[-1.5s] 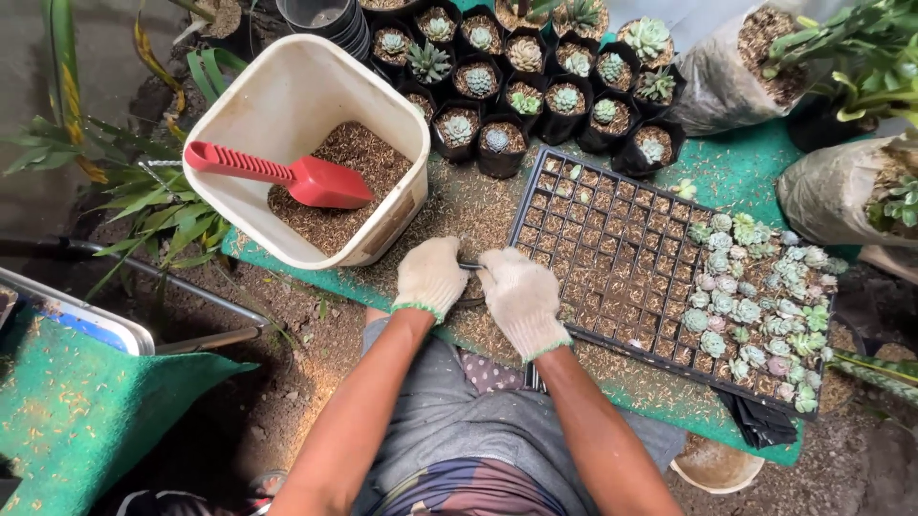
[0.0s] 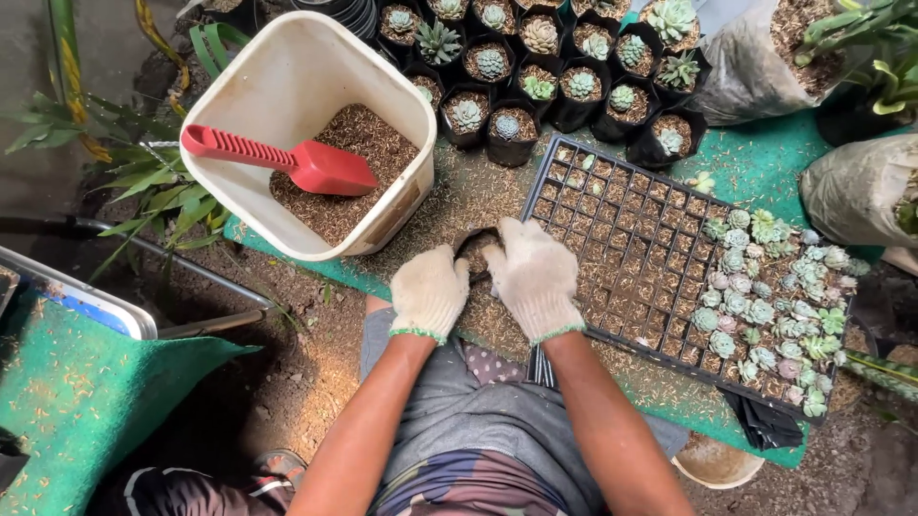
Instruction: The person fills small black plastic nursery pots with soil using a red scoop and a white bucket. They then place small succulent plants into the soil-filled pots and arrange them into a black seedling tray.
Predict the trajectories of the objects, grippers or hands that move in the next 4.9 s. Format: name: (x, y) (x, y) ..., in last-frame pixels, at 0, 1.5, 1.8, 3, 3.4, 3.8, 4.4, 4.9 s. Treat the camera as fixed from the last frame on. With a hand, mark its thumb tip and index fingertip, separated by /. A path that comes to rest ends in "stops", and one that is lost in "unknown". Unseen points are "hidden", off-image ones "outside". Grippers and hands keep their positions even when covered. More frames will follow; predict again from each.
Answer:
small black plastic nursery pot: (478, 254) (484, 265) (488, 266) (492, 253) (484, 253) (481, 249) (498, 225) (492, 224)
left hand: (460, 263)/(448, 270) (482, 264)/(465, 236) (471, 248)/(471, 238) (481, 236)/(478, 243) (478, 249)/(467, 245) (466, 251)/(467, 233) (484, 210)/(471, 199) (475, 213)/(472, 197)
right hand: (492, 246)/(503, 239) (489, 259)/(494, 252) (492, 263)/(497, 257) (489, 291)/(486, 258) (495, 295)/(490, 268) (486, 281)/(472, 261) (503, 254)/(503, 249) (508, 242)/(505, 232)

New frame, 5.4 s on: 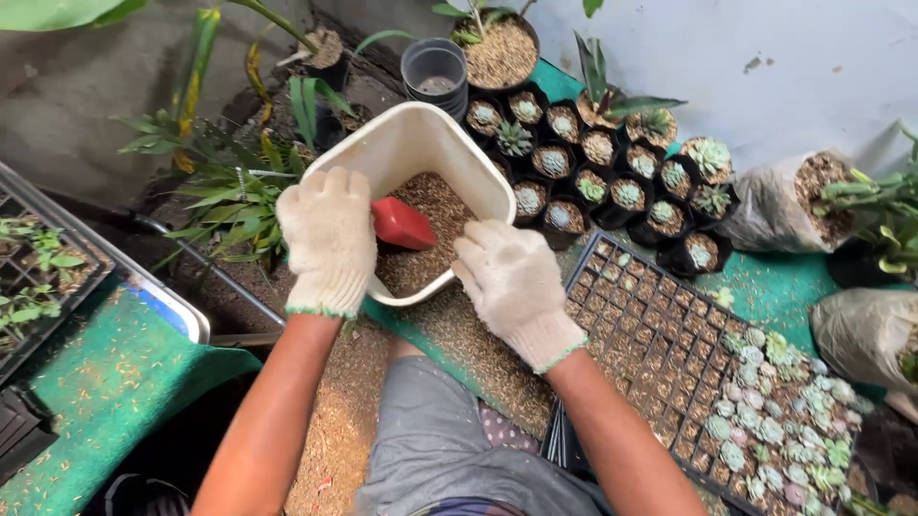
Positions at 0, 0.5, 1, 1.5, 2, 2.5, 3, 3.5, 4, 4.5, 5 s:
red plastic scoop: (376, 216) (383, 202) (430, 225) (461, 247) (470, 239) (458, 222) (453, 252) (473, 254) (478, 247) (468, 266) (455, 265)
white square bucket: (412, 202) (410, 203) (400, 205) (414, 222) (437, 235) (425, 236) (443, 253) (444, 258) (431, 246) (452, 256) (455, 264)
small black plastic nursery pot: (531, 305) (523, 310) (515, 315) stops
left hand: (365, 209)/(357, 191) (329, 187)/(340, 183) (442, 231)/(430, 220) (459, 277)/(461, 294) (484, 293)/(478, 304) (445, 280)/(440, 297) (462, 324)/(458, 321) (463, 311)/(458, 320) (397, 255)/(413, 231) (414, 276)/(436, 244) (437, 285)/(436, 254)
right hand: (454, 254)/(456, 244) (433, 254)/(446, 245) (433, 188)/(442, 214) (452, 253)/(465, 252) (479, 237)/(485, 241) (466, 228)/(470, 224) (449, 261)/(472, 252) (468, 257)/(482, 248) (481, 257)/(494, 225) (469, 279)/(477, 275) (454, 280)/(468, 281)

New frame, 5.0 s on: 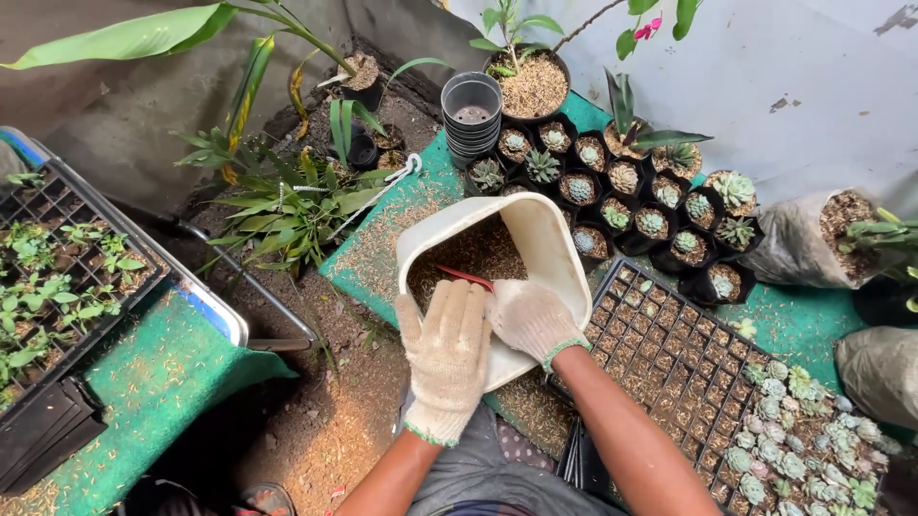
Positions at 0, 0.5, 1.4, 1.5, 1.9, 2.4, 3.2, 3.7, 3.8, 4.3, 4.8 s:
red plastic scoop: (488, 287) (503, 289) (636, 339) (642, 373) (621, 397) (629, 391) (638, 364) (580, 280) (555, 264) (532, 315) (515, 321)
white square bucket: (493, 287) (491, 280) (457, 232) (457, 227) (457, 227) (457, 227) (457, 227) (447, 232) (458, 236) (507, 288) (518, 296)
small black plastic nursery pot: (549, 338) (549, 338) (549, 338) (549, 338) (565, 328) (575, 327) (564, 323) (553, 337) stops
left hand: (480, 307)/(484, 278) (493, 314)/(473, 279) (460, 249)/(440, 222) (479, 277)/(476, 257) (538, 319)/(549, 298) (548, 320)/(562, 298) (559, 338)/(559, 308) (406, 209)/(403, 187) (419, 217)/(413, 191) (486, 280)/(486, 248) (515, 289)/(514, 261)
right hand: (489, 302)/(501, 303) (508, 285)/(513, 311) (658, 327)/(639, 360) (661, 354)/(643, 387) (637, 391)/(628, 421) (639, 373)/(635, 393) (649, 385)/(667, 379) (598, 294)/(608, 276) (580, 272)/(586, 264) (555, 328)/(560, 333) (513, 339)/(517, 335)

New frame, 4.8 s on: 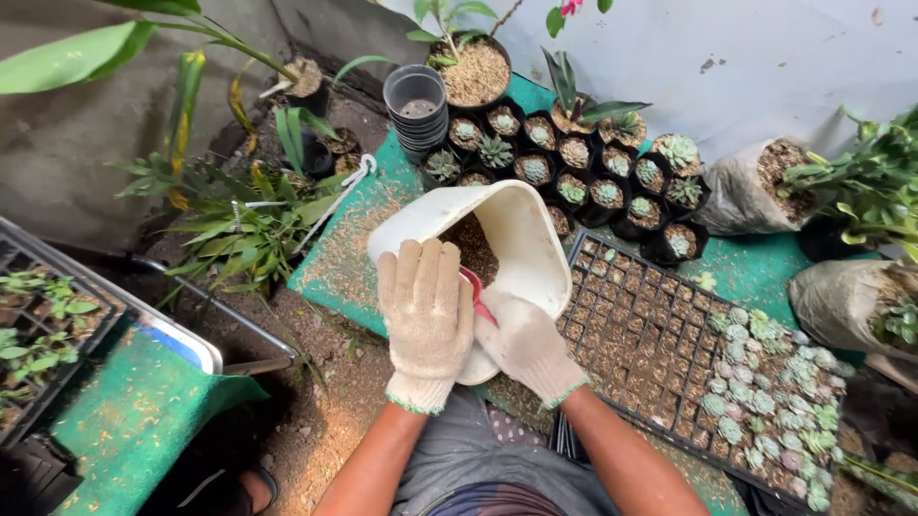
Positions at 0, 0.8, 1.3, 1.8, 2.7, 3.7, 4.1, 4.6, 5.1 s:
red plastic scoop: (476, 301) (525, 272) (624, 345) (604, 345) (611, 296) (487, 313) (513, 299) (524, 296) (606, 340)
white square bucket: (473, 275) (444, 251) (409, 218) (409, 218) (405, 224) (471, 284) (464, 276) (462, 262) (409, 220)
left hand: (467, 268)/(459, 240) (418, 246)/(395, 207) (495, 296)/(502, 282) (513, 307)/(513, 283) (334, 223)/(313, 189) (455, 305)/(430, 264) (433, 290)/(398, 254) (403, 258)/(372, 218) (479, 315)/(490, 273)
right hand: (475, 319)/(480, 314) (529, 300)/(530, 278) (646, 363)/(637, 356) (607, 342)/(622, 359) (604, 319)/(621, 318) (494, 338)/(493, 326) (521, 330)/(525, 306) (526, 328)/(529, 315) (604, 362)/(605, 363)

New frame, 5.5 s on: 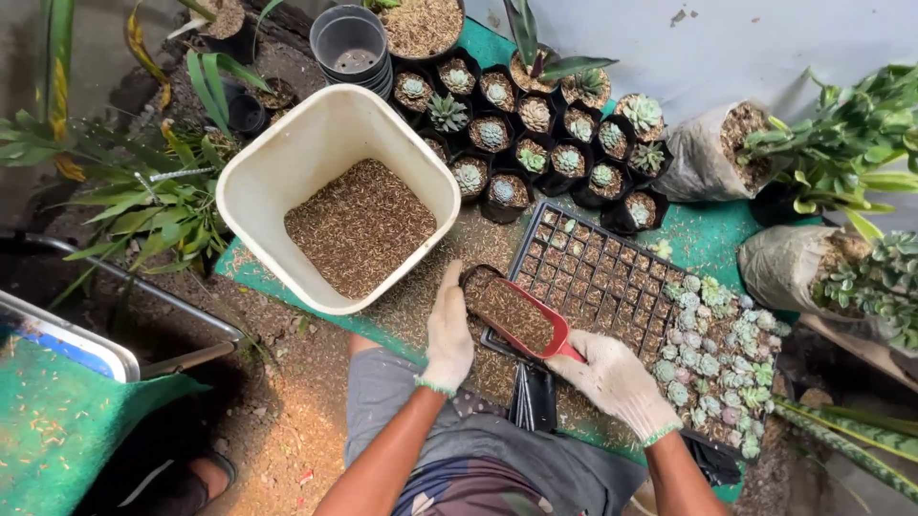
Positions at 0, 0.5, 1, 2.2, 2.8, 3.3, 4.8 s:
red plastic scoop: (546, 338) (539, 321) (571, 313) (310, 193) stops
left hand: (450, 291)/(457, 262) (458, 291)/(464, 266) (462, 292)/(463, 267) (462, 291)/(458, 273) (480, 291)/(461, 270) (473, 284)/(462, 276) (470, 299)/(454, 287)
right hand: (549, 359)/(565, 371) (549, 327)/(581, 339) (575, 327)/(604, 340) (504, 293)/(506, 283) (485, 294)/(498, 277) (470, 289)/(485, 279) (478, 300)/(490, 284)

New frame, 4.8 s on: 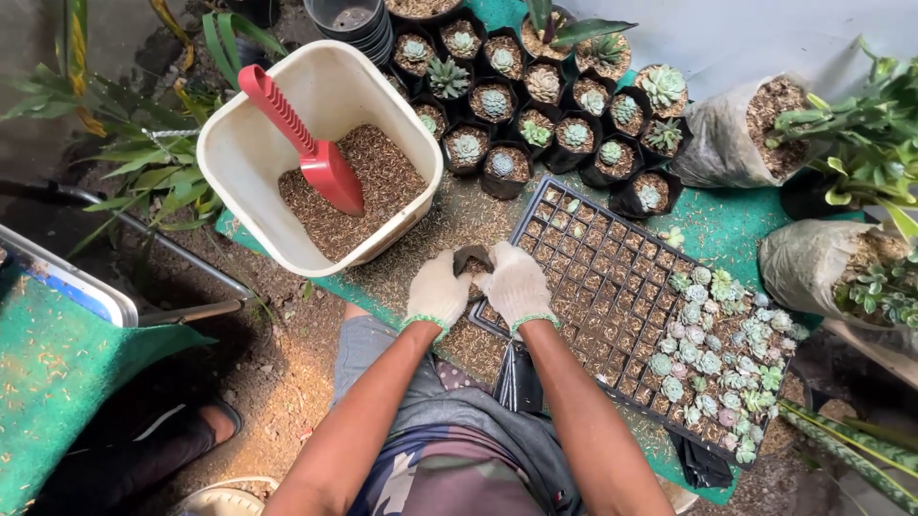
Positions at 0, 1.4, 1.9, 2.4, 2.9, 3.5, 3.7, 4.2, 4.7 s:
left hand: (469, 277)/(455, 263) (460, 286)/(455, 278) (457, 282)/(452, 281) (456, 255)/(457, 256) (454, 268)/(457, 257) (454, 253)/(454, 233) (456, 257)/(455, 239) (453, 258)/(457, 245) (454, 260)/(455, 249)
right hand: (479, 279)/(493, 263) (462, 268)/(479, 250) (464, 259)/(478, 254) (481, 258)/(493, 256) (478, 259)/(482, 255) (469, 266)/(482, 255) (472, 274)/(486, 263) (466, 259)/(477, 256) (476, 253)/(480, 264)

